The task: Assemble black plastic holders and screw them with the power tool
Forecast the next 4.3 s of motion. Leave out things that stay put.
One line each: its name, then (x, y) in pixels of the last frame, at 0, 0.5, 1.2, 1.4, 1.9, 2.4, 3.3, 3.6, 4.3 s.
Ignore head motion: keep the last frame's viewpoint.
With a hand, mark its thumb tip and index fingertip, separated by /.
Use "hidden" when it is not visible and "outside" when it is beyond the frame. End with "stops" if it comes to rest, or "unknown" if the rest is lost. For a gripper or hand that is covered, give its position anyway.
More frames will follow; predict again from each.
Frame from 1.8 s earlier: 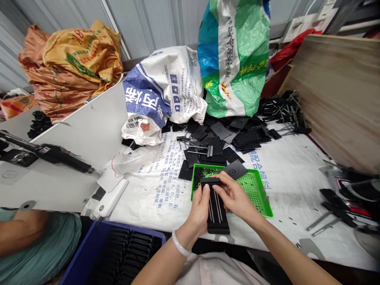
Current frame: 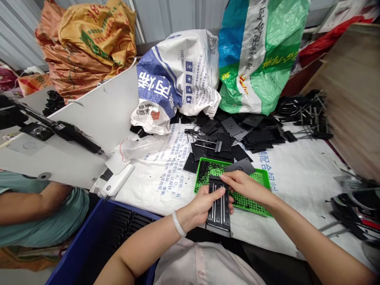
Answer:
black holder body with springs: (218, 211) (217, 214) (231, 219) (244, 228) (269, 259) (244, 257) (254, 243) (251, 233) (238, 227)
black clamp slider with metal rods: (218, 183) (218, 184) (237, 188) (255, 195) outside outside (302, 215) (280, 194) (324, 199)
left hand: (228, 187)/(225, 190) (226, 191)/(227, 194) (228, 187)/(245, 203) (241, 192)/(259, 211) (277, 223)/(270, 224) (251, 225)/(246, 226) (250, 204)/(263, 220) (241, 195)/(256, 210) (233, 191)/(245, 205)
right hand: (218, 175)/(228, 189) (219, 177)/(226, 192) (241, 182)/(228, 183) (255, 191)/(241, 188) outside outside (313, 211)/(295, 202) (280, 190)/(269, 188) (315, 192)/(294, 186)

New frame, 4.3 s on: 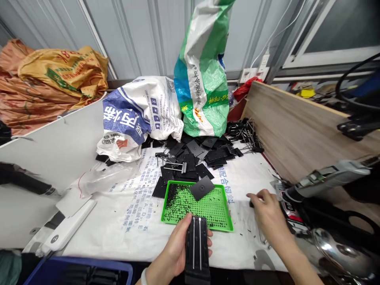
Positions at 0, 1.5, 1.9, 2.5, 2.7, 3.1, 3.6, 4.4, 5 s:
black holder body with springs: (197, 249) hidden (179, 222) (198, 239) (197, 241) (194, 245) (197, 247) (190, 240) (177, 217)
black clamp slider with metal rods: hidden (221, 165) (182, 192) (193, 202) (194, 202) (194, 207) (197, 210) (190, 206) (168, 192)
right hand: (254, 198)/(242, 195) (219, 167)/(225, 171) (187, 206)/(186, 207) (196, 198)/(192, 198) (196, 203)/(193, 201) (197, 207)/(193, 205) (201, 209)/(197, 207) (193, 210)/(192, 198) (201, 201)/(200, 185)

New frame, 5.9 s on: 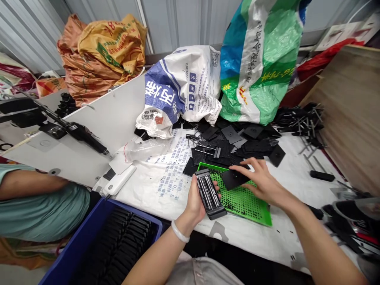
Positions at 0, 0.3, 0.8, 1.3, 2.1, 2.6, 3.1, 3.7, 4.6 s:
black holder body with springs: (210, 196) (210, 195) (210, 193) (229, 222) (233, 231) (232, 231) (225, 220) (215, 193) (208, 192)
black clamp slider with metal rods: (203, 173) (202, 172) (201, 171) (243, 196) (238, 201) (235, 202) (223, 191) (208, 171) (200, 170)
black plastic cover plate: (234, 178) (236, 180) (236, 177) (242, 177) (242, 177) (242, 177) (239, 177) (229, 187) (229, 176)
left hand: (196, 174)/(213, 178) (196, 173)/(213, 177) (197, 173)/(209, 175) (222, 201)/(236, 205) (239, 203)/(241, 208) (240, 206)/(237, 204) (223, 192)/(225, 198) (201, 175)/(210, 171) (193, 173)/(209, 176)
right hand: (241, 180)/(228, 169) (240, 181)/(233, 169) (234, 185)/(241, 174) (240, 201)/(231, 189) (240, 200)/(229, 199) (237, 199)/(225, 197) (241, 183)/(244, 173) (230, 196)/(234, 177) (223, 180)/(229, 165)

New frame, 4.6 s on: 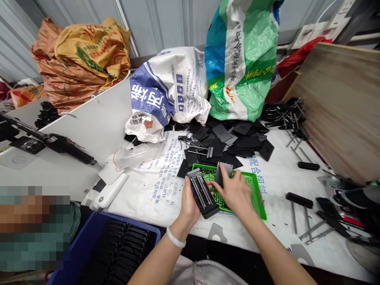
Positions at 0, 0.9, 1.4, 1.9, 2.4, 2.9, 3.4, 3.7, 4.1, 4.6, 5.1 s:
black holder body with springs: (203, 195) (203, 192) (203, 191) (206, 193) (204, 190) (218, 217) (226, 229) (226, 229) (226, 229) (228, 230) (205, 198)
black clamp slider with metal rods: (194, 173) (195, 170) (198, 170) (197, 171) (192, 170) (234, 196) (230, 199) (226, 198) (224, 198) (224, 198) (197, 175)
black plastic cover plate: (223, 175) (224, 178) (210, 188) (236, 175) (234, 177) (234, 177) (234, 177) (234, 177) (234, 177) (234, 177) (230, 176)
left hand: (187, 176)/(204, 178) (189, 173)/(204, 176) (189, 174)/(203, 170) (197, 175)/(204, 175) (196, 175)/(200, 172) (209, 200)/(220, 201) (225, 205)/(229, 206) (223, 198)/(227, 201) (220, 200)/(225, 198) (220, 199)/(224, 197) (197, 179)/(205, 182)
right hand: (218, 180)/(223, 164) (223, 189)/(233, 187) (212, 196)/(217, 181) (231, 184)/(241, 175) (218, 193)/(220, 182) (233, 208)/(223, 194) (231, 203)/(221, 193) (230, 203)/(223, 193) (227, 203)/(222, 196) (226, 202)/(220, 193) (231, 182)/(235, 171)

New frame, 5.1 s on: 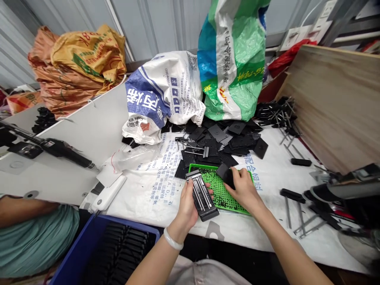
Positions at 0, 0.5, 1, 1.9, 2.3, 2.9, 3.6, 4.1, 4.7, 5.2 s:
black holder body with springs: (202, 196) (203, 199) (201, 197) (203, 191) (203, 190) (206, 189) (205, 189) (205, 189) (207, 191) (218, 197)
black clamp slider with metal rods: (194, 174) (195, 176) (192, 174) (195, 170) (195, 168) (200, 169) (199, 169) (199, 170) (201, 171) (218, 178)
black plastic cover plate: (226, 175) (221, 177) (227, 181) (231, 171) (225, 174) (208, 189) (207, 189) (206, 190) (208, 192) (218, 197)
left hand: (193, 178)/(201, 181) (198, 181)/(200, 180) (200, 182)/(197, 178) (201, 179)/(199, 176) (191, 173)/(202, 173) (193, 173)/(207, 172) (199, 175)/(201, 172) (199, 175)/(200, 171) (204, 177)/(206, 174) (217, 187)/(213, 178)
right hand: (227, 180)/(230, 170) (224, 183)/(229, 178) (229, 187)/(227, 175) (226, 175)/(238, 164) (221, 183)/(230, 167) (208, 197)/(215, 179) (203, 196)/(211, 182) (202, 198)/(207, 182) (213, 193)/(215, 198) (219, 188)/(214, 188)

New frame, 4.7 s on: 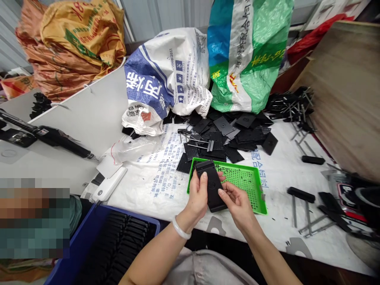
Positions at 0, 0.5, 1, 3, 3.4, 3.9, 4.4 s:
black holder body with springs: (211, 187) (222, 194) (234, 205) (239, 216) stops
black clamp slider with metal rods: (205, 165) (223, 173) (234, 178) (236, 189) stops
black plastic cover plate: (212, 188) (222, 194) (235, 202) (239, 215) stops
gray electric screwdriver: hidden hidden outside (332, 189) (320, 191) (314, 192) (355, 192)
left hand: (208, 172)/(210, 169) (222, 183)/(217, 174) (238, 188)/(240, 189) (242, 198)/(238, 197) stops
right hand: (216, 189)/(218, 193) (224, 185)/(218, 183) (373, 190)/(376, 180) (258, 177)/(276, 182) (249, 185)/(264, 188) (263, 184)/(274, 186) (278, 180)/(294, 182)

